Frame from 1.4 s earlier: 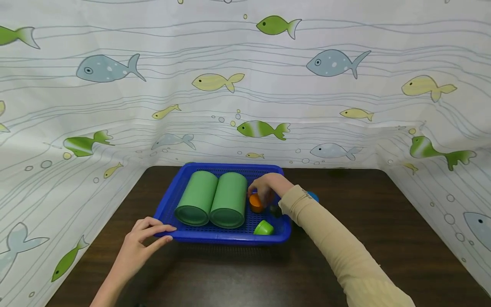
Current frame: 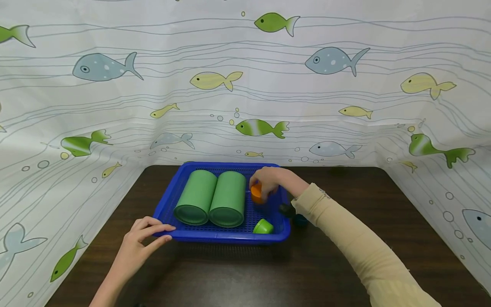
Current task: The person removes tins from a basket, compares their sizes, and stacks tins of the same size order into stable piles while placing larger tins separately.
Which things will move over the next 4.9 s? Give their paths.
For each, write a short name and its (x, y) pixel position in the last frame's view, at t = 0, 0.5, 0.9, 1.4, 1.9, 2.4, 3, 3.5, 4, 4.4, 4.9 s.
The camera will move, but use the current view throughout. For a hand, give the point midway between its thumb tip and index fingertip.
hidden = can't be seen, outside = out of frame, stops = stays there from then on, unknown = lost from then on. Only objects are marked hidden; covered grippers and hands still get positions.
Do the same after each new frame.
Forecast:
small orange cup: (258, 194) (258, 189) (268, 184) (291, 182) (302, 187) (308, 189) (311, 192) stops
right hand: (252, 196) (252, 191) (262, 187) (284, 185) (298, 190) (304, 193) (306, 195) (307, 195) (307, 195) (305, 196) (303, 197)

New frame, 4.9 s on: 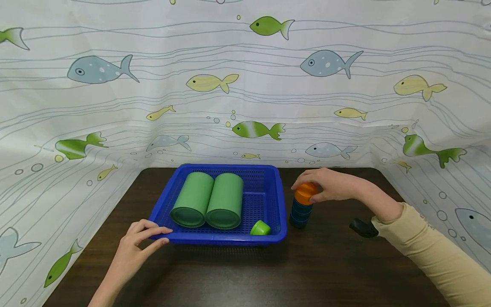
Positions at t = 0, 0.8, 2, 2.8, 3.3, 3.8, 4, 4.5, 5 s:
right hand: (299, 197) (295, 193) (252, 210) (245, 229) (249, 237) (252, 238) (252, 235) (254, 231) (253, 229)

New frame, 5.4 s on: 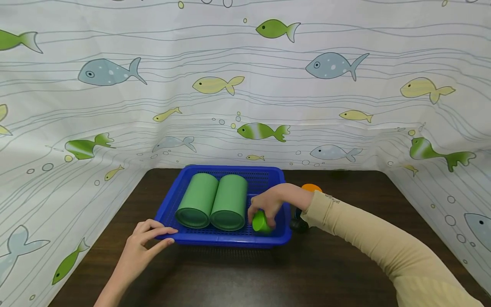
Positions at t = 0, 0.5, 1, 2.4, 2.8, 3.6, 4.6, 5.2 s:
small lime green cup: (261, 223) (258, 217) (261, 215) (270, 206) (274, 202) (293, 181) (312, 183) (313, 184)
right hand: (258, 228) (254, 223) (255, 219) (261, 212) (265, 207) (287, 183) (305, 186) (308, 188)

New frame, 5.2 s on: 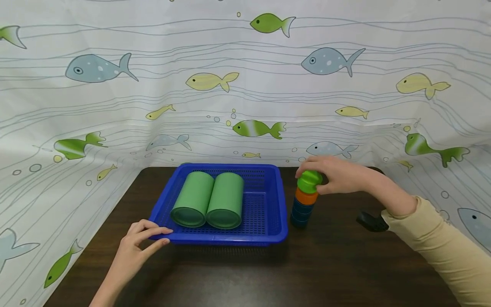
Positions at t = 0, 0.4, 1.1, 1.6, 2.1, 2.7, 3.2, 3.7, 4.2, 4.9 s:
right hand: (304, 186) (305, 187) (304, 186) (304, 184) (299, 181) (281, 176) (251, 177) (227, 187) (217, 205) (218, 214)

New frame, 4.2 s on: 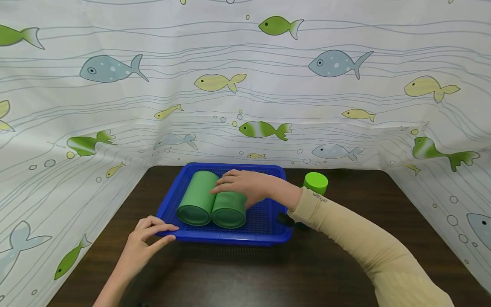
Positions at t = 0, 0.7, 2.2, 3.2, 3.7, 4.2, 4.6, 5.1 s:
large green tin: (230, 204) (231, 202) (236, 202) (230, 204) (229, 204) (230, 198) (237, 188) (244, 171)
right hand: (222, 204) (224, 213) (227, 219) (217, 209) (217, 206) (218, 197) (226, 184) (237, 162)

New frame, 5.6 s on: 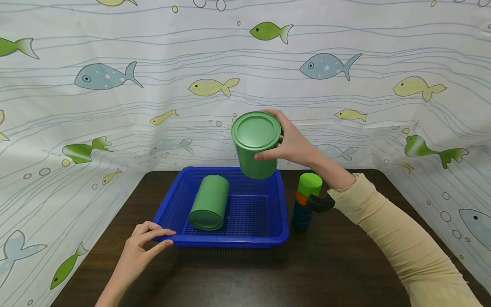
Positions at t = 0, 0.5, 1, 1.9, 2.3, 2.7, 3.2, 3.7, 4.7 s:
large green tin: (257, 145) (285, 124) (315, 128) (340, 161) (344, 175) (343, 183) (343, 194) (344, 199) (346, 206)
right hand: (254, 132) (285, 111) (317, 115) (344, 150) (347, 164) (348, 173) (350, 183) (351, 189) (353, 195)

